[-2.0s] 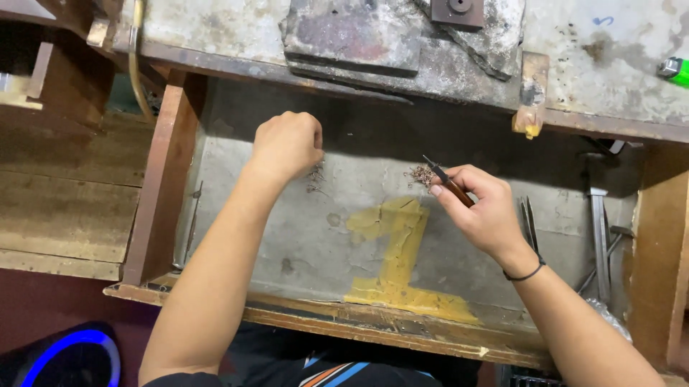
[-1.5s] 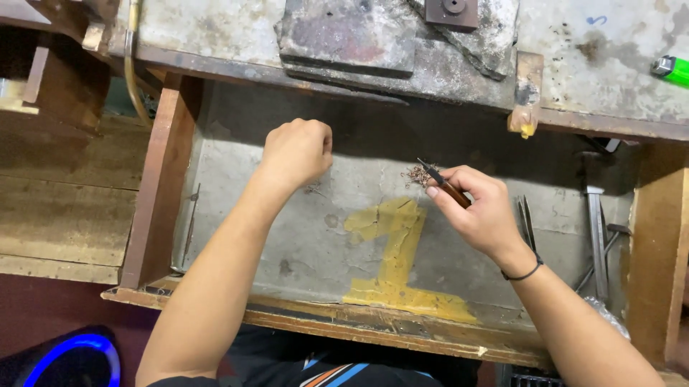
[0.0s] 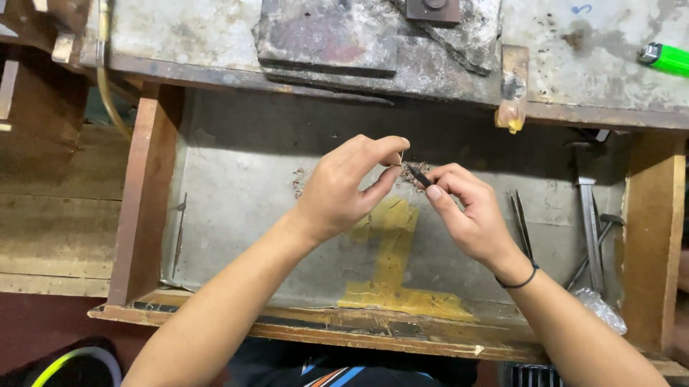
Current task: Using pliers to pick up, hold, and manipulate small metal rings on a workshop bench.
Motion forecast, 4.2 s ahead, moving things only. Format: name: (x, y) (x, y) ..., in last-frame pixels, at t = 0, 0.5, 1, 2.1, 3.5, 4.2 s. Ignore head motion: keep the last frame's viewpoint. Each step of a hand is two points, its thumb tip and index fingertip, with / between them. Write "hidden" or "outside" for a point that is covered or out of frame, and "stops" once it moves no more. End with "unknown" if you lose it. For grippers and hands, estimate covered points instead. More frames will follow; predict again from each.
small dark pliers with brown handles: (428, 184) (423, 186) (421, 187) (430, 183) (441, 173) (442, 175)
small copper wire ring piece: (402, 157) (407, 165) (404, 167) (410, 159) (407, 168) (415, 162)
left hand: (397, 167)/(407, 146) (404, 168)/(416, 150) (402, 168)/(419, 149) (401, 169)/(403, 160) (399, 172)/(401, 165) (409, 172)/(411, 152)
right hand: (431, 182)/(443, 209) (430, 190)/(441, 222) (426, 190)/(441, 221) (429, 183)/(442, 208) (437, 172)/(449, 192) (439, 175)/(450, 193)

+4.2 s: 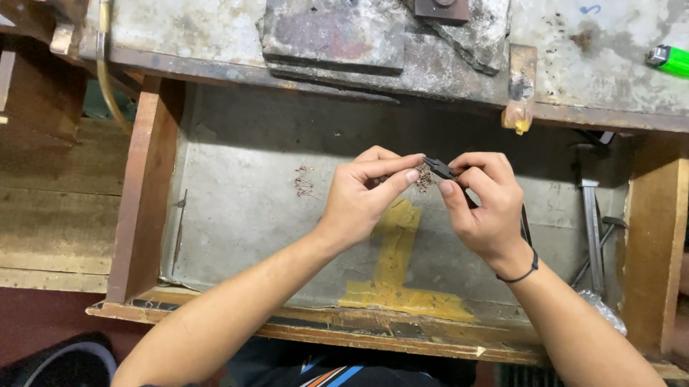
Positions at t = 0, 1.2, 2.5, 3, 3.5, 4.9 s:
small dark pliers with brown handles: (449, 175) (453, 179) (480, 170) (483, 171) (461, 178) (459, 183)
small copper wire ring piece: (422, 162) (427, 167) (438, 180) (435, 186) (430, 184) (428, 185)
left hand: (417, 172)/(420, 151) (420, 180)/(423, 156) (427, 194)/(426, 145) (423, 192)/(428, 179) (427, 187)/(432, 174) (426, 181)/(430, 171)
right hand: (446, 176)/(456, 194) (446, 179)/(457, 195) (450, 179)/(446, 174) (446, 178)/(446, 174) (430, 190)/(430, 185) (431, 191)/(429, 190)

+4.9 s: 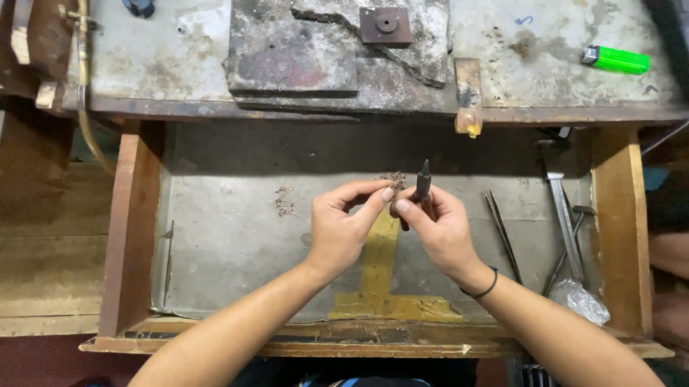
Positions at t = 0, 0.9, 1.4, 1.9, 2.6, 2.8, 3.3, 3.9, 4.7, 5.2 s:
small dark pliers with brown handles: (422, 190) (410, 197) (409, 199) (416, 197) (410, 197) (412, 197) (414, 199) (400, 215) (409, 216) (404, 211)
right hand: (397, 200)/(397, 199) (408, 198)/(420, 224) (405, 196)/(420, 228) (409, 196)/(421, 217) (408, 198)/(420, 221) (406, 195)/(420, 220) (404, 199)/(423, 218) (410, 217)/(372, 236) (420, 210)/(416, 247) (414, 206)/(415, 240)

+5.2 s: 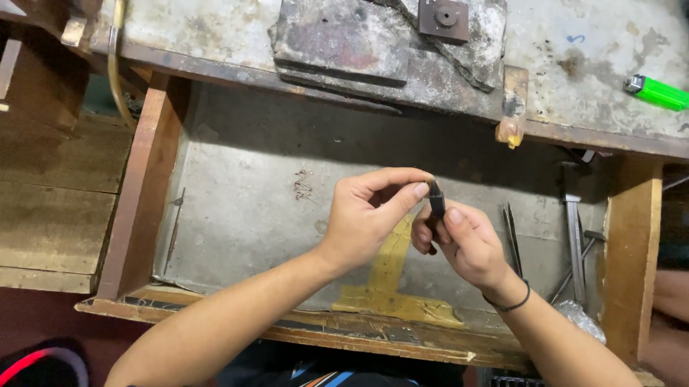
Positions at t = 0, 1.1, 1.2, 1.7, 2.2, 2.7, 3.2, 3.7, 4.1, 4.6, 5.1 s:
small dark pliers with brown handles: (437, 211) (440, 207) (440, 206) (440, 201) (447, 203) (439, 209) (438, 218) (446, 242) (443, 254) (442, 271) (446, 273)
small copper wire ring piece: (432, 182) (432, 184) (431, 183) (428, 181) (429, 185) (431, 189) (440, 204) (445, 233) (440, 245) (435, 263) (436, 265)
left hand: (426, 188)/(431, 176) (423, 189)/(431, 179) (424, 188)/(429, 178) (423, 190)/(426, 176) (424, 194)/(428, 181) (431, 196)/(439, 183) (433, 200)/(442, 189) (439, 233)/(454, 221) (435, 247)/(451, 238) (434, 269)/(448, 255) (433, 271)/(449, 257)
right hand: (450, 208)/(443, 242) (450, 207)/(444, 242) (450, 205)/(447, 241) (444, 201)/(441, 232) (441, 202)/(449, 228) (444, 206)/(447, 239) (445, 215)/(441, 244) (452, 241)/(453, 263) (449, 255)/(460, 272) (446, 266)/(464, 280) (449, 265)/(462, 282)

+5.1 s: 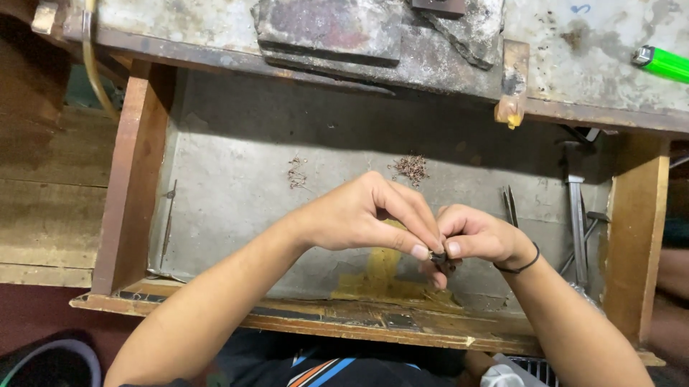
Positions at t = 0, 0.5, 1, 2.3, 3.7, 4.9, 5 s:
small dark pliers with brown handles: (442, 261) (433, 217) (426, 182) (428, 181) (447, 171) (435, 182) (430, 180)
small copper wire ring piece: (432, 254) (431, 200) (419, 160) (417, 163) hidden hidden hidden
left hand: (428, 260)/(444, 245) (425, 203)/(437, 187) (411, 168)/(419, 161) (407, 167)/(418, 160) (291, 161)/(301, 164) (373, 138)/(380, 127) (380, 139)/(386, 128)
right hand: (445, 253)/(459, 269) (445, 213)/(451, 235) (434, 184)/(436, 213) (432, 179)/(436, 214) (446, 175)/(468, 198) (431, 181)/(444, 203) (429, 181)/(442, 204)

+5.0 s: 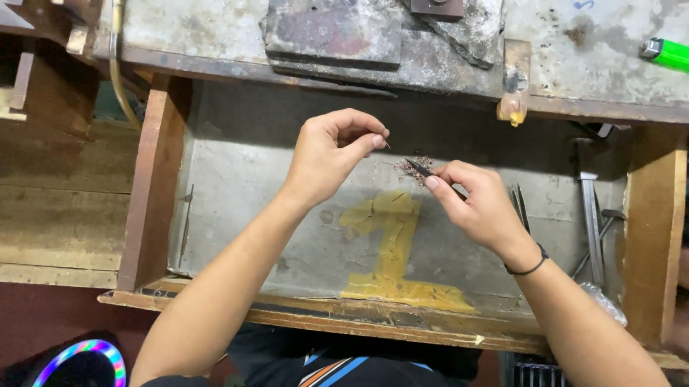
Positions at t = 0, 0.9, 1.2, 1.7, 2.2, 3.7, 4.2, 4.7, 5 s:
small dark pliers with brown handles: (433, 177) (431, 183) (434, 179) (438, 178) (440, 177) (450, 170) stops
small copper wire ring piece: (386, 143) (419, 160) (418, 160) (417, 154) (420, 152) (415, 166) (423, 160) stops
left hand: (381, 139)/(387, 128) (418, 165)/(419, 147) (412, 164)/(416, 153) (411, 169)/(411, 158) (414, 166)/(411, 155) (409, 172)/(408, 163) (417, 167)/(421, 151) stops
right hand: (431, 178)/(445, 201) (435, 183)/(449, 219) (437, 180)/(452, 214) (435, 176)/(450, 201) (438, 175)/(451, 199) (446, 168)/(459, 192) stops

